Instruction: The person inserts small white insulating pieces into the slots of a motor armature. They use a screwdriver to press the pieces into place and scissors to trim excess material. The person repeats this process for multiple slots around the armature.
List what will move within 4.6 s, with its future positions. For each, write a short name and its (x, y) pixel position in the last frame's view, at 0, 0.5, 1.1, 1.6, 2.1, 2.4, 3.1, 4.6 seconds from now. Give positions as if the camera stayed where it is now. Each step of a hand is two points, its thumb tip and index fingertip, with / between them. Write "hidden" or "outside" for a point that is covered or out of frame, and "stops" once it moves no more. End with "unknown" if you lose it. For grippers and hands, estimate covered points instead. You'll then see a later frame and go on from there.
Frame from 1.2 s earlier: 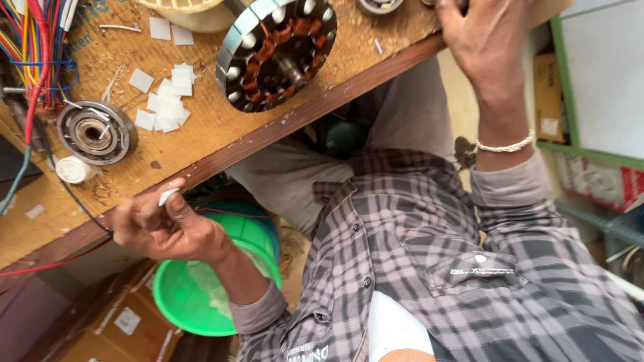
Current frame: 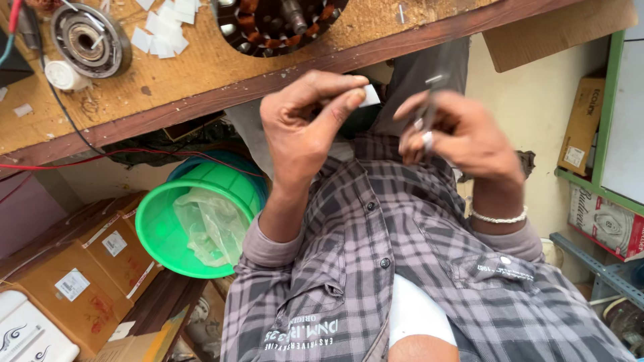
small white insulating piece: (368, 96) (344, 99) (340, 103) (340, 100) (338, 101) (320, 91) (321, 106) (294, 98)
metal scissors: (431, 104) (374, 134) (371, 136) (370, 135) (370, 134) (397, 124) (360, 138) outside
left hand: (357, 93)/(357, 81) (335, 97)/(335, 92) (331, 99)/(334, 94) (331, 97)/(333, 93) (329, 97)/(333, 94) (308, 96)/(311, 88) (312, 107)/(315, 98) (289, 106)/(288, 94)
right hand: (421, 144)/(408, 116) (387, 197)/(366, 162) (389, 202)/(360, 162) (386, 201)/(357, 161) (384, 196)/(364, 162) (390, 188)/(376, 155) (376, 201)/(351, 156) outside

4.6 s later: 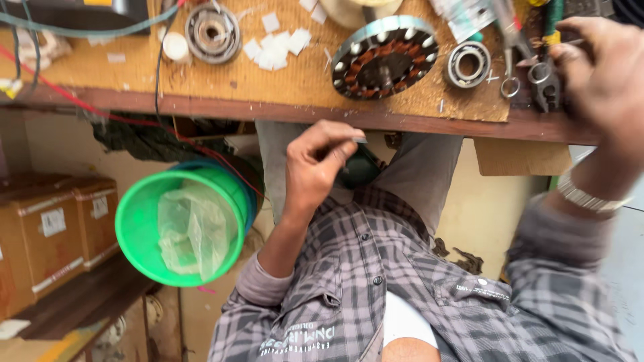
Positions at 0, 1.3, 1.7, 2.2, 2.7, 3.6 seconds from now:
small white insulating piece: (359, 139) (400, 175) (393, 183) (382, 163) (409, 165) (400, 187)
left hand: (353, 143)/(356, 135) (389, 177)/(391, 170) (383, 181)/(386, 179) (379, 161)/(378, 160) (405, 173)/(405, 167) (394, 192)/(391, 191)
right hand: (552, 56)/(550, 41) (403, 187)/(415, 180) (398, 194)/(413, 184) (387, 156)/(388, 150) (410, 153)/(417, 145) (402, 196)/(413, 187)

